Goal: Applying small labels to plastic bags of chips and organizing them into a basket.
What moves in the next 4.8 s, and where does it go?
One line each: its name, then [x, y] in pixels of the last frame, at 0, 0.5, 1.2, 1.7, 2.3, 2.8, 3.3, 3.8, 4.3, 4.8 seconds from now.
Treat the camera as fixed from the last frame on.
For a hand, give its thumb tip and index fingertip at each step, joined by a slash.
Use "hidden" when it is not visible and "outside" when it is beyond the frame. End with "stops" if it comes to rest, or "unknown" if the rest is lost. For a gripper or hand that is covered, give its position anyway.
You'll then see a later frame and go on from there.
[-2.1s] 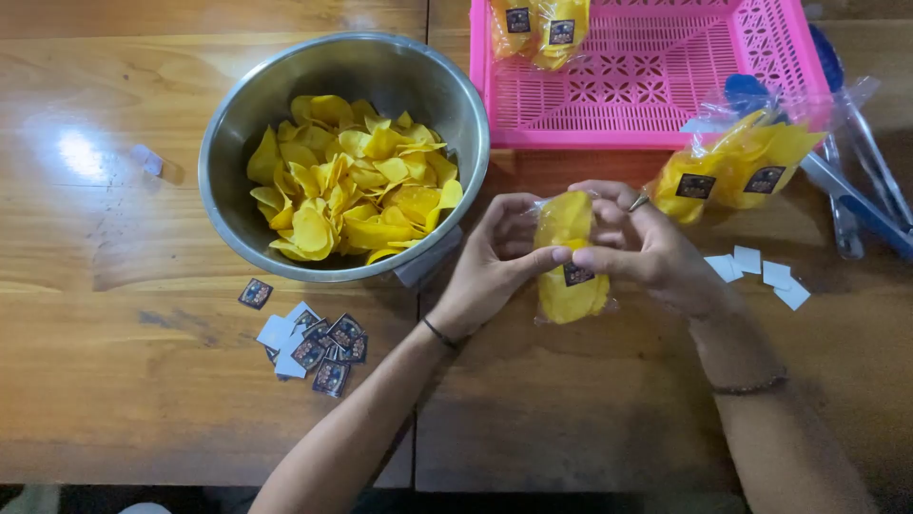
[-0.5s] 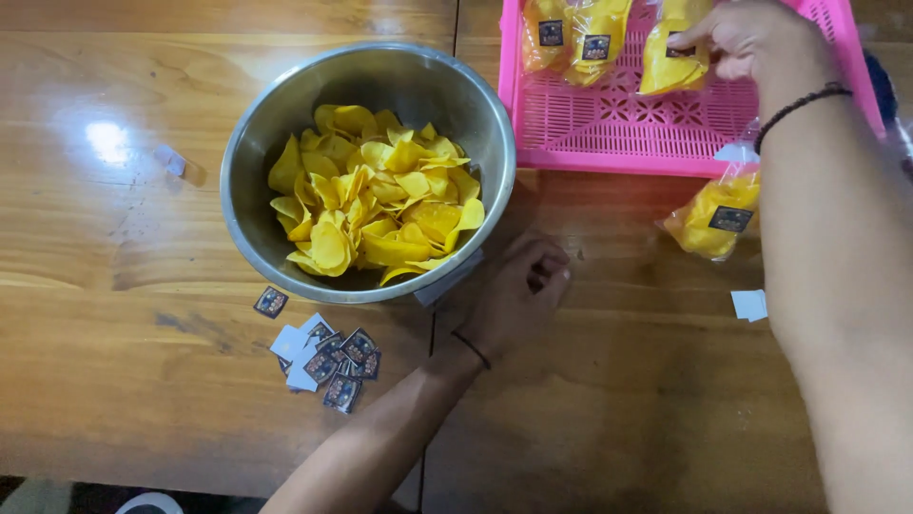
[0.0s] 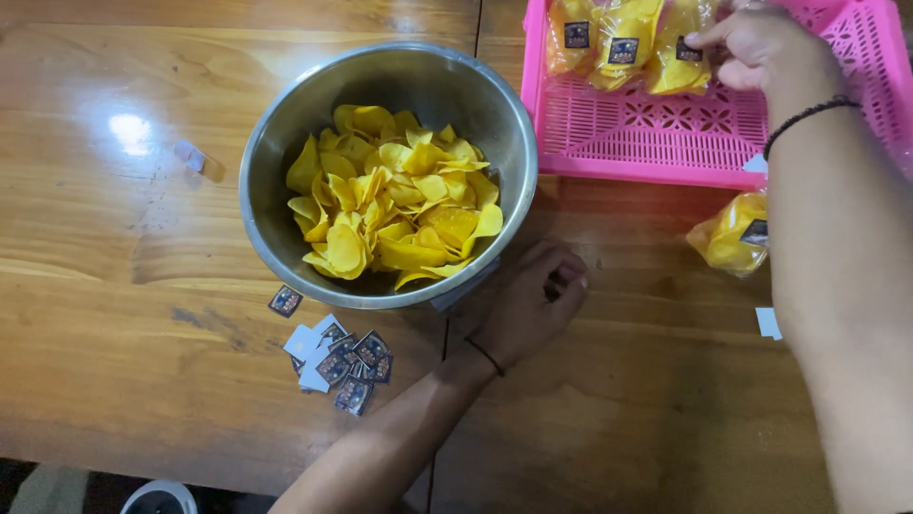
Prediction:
labeled plastic bag of yellow chips: [682, 50] [681, 48] [680, 54] [682, 79] stops
labeled plastic bag of yellow chips: [625, 46] [625, 46] [625, 46] [622, 46] [620, 49] [619, 96] [617, 159] [615, 246] [591, 265] [597, 285]
left hand: [579, 279]/[581, 284] [578, 278]/[580, 283] [584, 280]/[584, 274] [573, 279]/[578, 284] [573, 281]/[575, 285] [572, 283]/[576, 285] [581, 282]/[589, 278] [603, 283]/[570, 217] [590, 270]/[577, 247] [588, 266]/[592, 260]
right hand: [689, 41]/[693, 7] [683, 38]/[688, 15] [671, 11]/[686, 1] [616, 2]/outside outside unknown

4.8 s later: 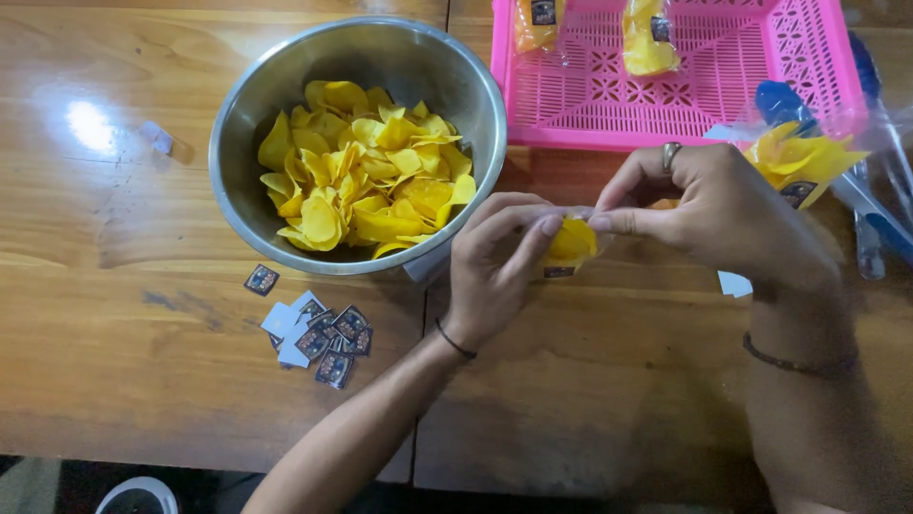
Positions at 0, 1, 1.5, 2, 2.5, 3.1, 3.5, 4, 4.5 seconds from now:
labeled plastic bag of yellow chips: [566, 244] [568, 258] [572, 259] [559, 276] [555, 275] [562, 250] [563, 251] [575, 245] [573, 245]
left hand: [555, 221]/[559, 217] [529, 223]/[514, 244] [549, 226]/[540, 232] [537, 209]/[519, 244] [532, 207]/[525, 234] [572, 254]/[565, 223] [572, 256]/[568, 221] [576, 266]/[572, 223] [572, 254]/[563, 221]
right hand: [591, 227]/[595, 216] [592, 232]/[586, 219] [598, 231]/[592, 220] [600, 221]/[578, 233] [573, 227]/[561, 219] [572, 207]/[562, 203] [567, 216]/[565, 221] [580, 204]/[578, 193] [581, 212]/[570, 208]

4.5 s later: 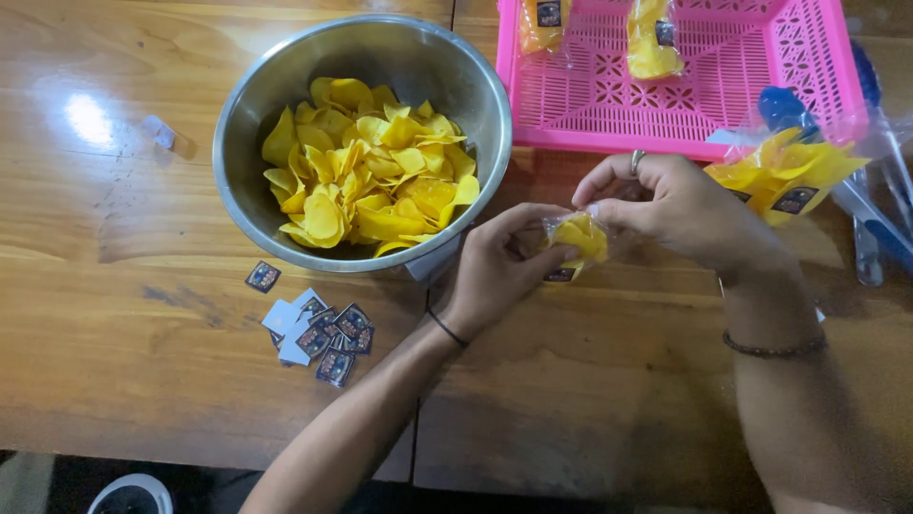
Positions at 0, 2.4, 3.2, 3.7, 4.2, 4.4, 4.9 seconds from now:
labeled plastic bag of yellow chips: [653, 40] hidden [642, 25] [631, 9] [624, 13] [641, 10] [652, 62]
labeled plastic bag of yellow chips: [575, 244] [587, 38] stops
left hand: [575, 252]/[567, 219] [556, 235]/[558, 237] [553, 243]/[558, 242] [552, 242]/[555, 244] [551, 242]/[553, 245] [551, 245]/[555, 247] [557, 249]/[567, 251]

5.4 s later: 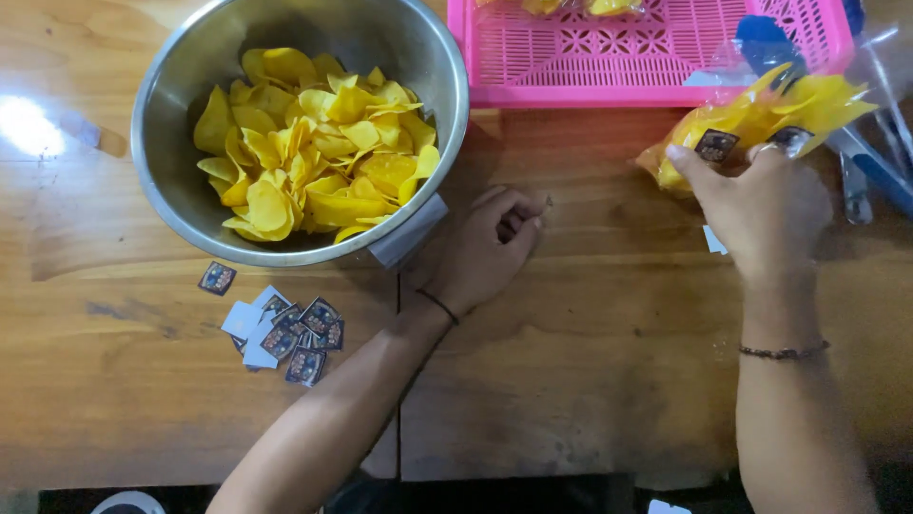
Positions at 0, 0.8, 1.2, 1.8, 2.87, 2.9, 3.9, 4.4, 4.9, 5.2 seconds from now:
labeled plastic bag of yellow chips: [708, 143] [680, 136] [674, 134] [809, 101] [886, 97] [882, 102] [614, 164] [544, 218] [569, 240] [575, 244]
left hand: [534, 221]/[538, 223] [539, 226]/[545, 224] [543, 227]/[549, 220] [539, 226]/[545, 227] [537, 222]/[544, 225] [537, 222]/[544, 225] [573, 239]/[546, 171] [575, 257]/[548, 189] [583, 283]/[577, 197] [577, 295]/[578, 195]
right hand: [671, 149]/[727, 186] [641, 159]/[677, 153] [640, 159]/[673, 133] [758, 117]/[788, 111] [836, 109]/[902, 71] [826, 113]/[874, 87] [595, 211]/[631, 178] [576, 267]/[579, 194] [585, 259]/[587, 176] [575, 271]/[587, 203]

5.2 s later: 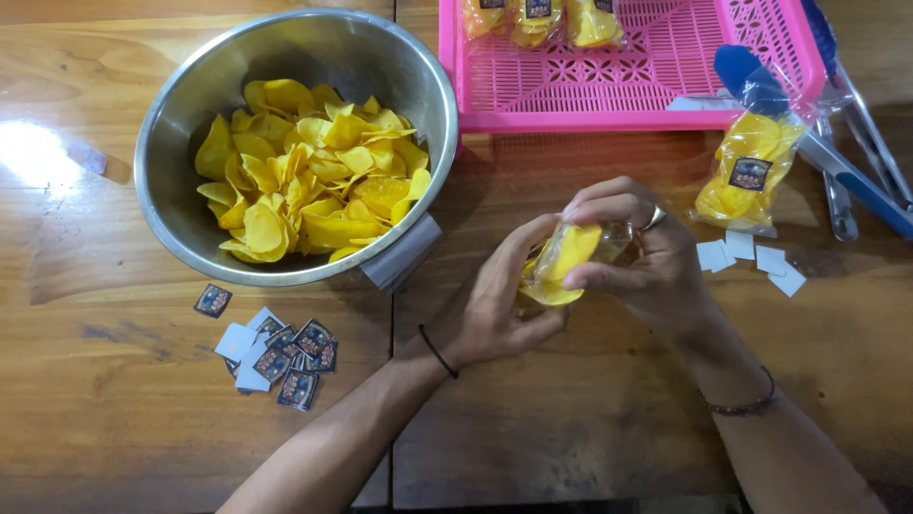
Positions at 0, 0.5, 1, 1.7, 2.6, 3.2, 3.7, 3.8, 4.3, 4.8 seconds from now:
labeled plastic bag of yellow chips: [562, 260] [546, 267] [550, 277] [540, 268] [550, 268] [545, 256] [555, 249] [556, 248] [551, 261] [554, 254]
left hand: [565, 311]/[562, 213] [581, 294]/[550, 184] [587, 311]/[563, 195] [590, 305]/[559, 221] [538, 240]/[540, 233] [538, 253]/[532, 247] [569, 270]/[538, 214] [565, 264]/[539, 226] [539, 239]/[535, 219] [541, 230]/[533, 227]
right hand: [560, 285]/[571, 219] [564, 239]/[567, 212] [572, 261]/[568, 240] [563, 239]/[563, 229] [541, 299]/[553, 199] [560, 238]/[545, 211] [584, 219]/[557, 200] [586, 216]/[558, 197] [580, 219]/[588, 212] [590, 216]/[596, 217]

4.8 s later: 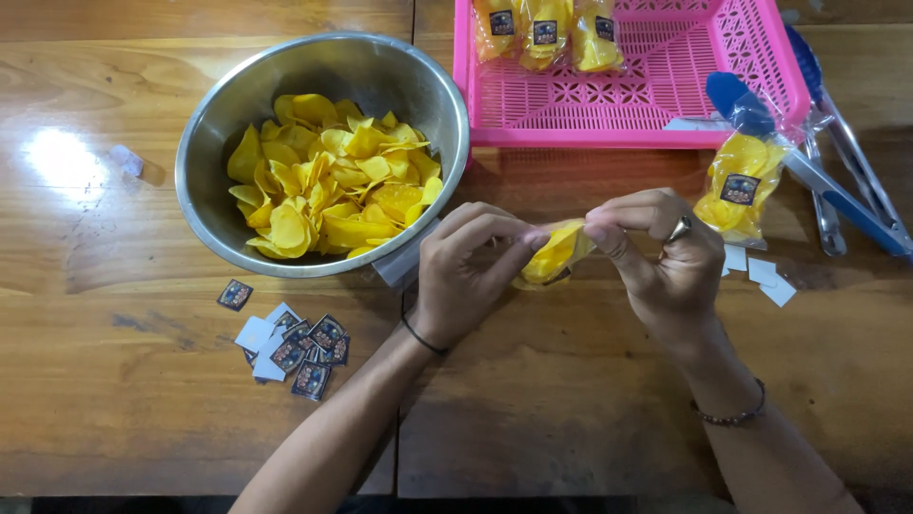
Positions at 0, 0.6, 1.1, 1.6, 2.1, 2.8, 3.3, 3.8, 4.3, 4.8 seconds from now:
labeled plastic bag of yellow chips: [553, 254] [551, 257] [544, 266] [541, 280] [541, 289] [533, 257] [546, 243] [540, 236] [545, 248] [534, 252]
left hand: [542, 231]/[534, 229] [540, 232]/[538, 222] [530, 229]/[523, 234] [524, 222]/[502, 264] [527, 220]/[518, 272] [517, 204]/[519, 244] [540, 227]/[530, 217] [534, 217]/[535, 204] [540, 214]/[539, 199] [521, 206]/[529, 203]
right hand: [587, 220]/[593, 222] [589, 229]/[593, 229] [599, 230]/[604, 238] [600, 225]/[616, 269] [613, 231]/[621, 272] [606, 216]/[608, 192] [594, 225]/[612, 190] [581, 233]/[595, 188] [582, 227]/[597, 216] [591, 216]/[596, 222]

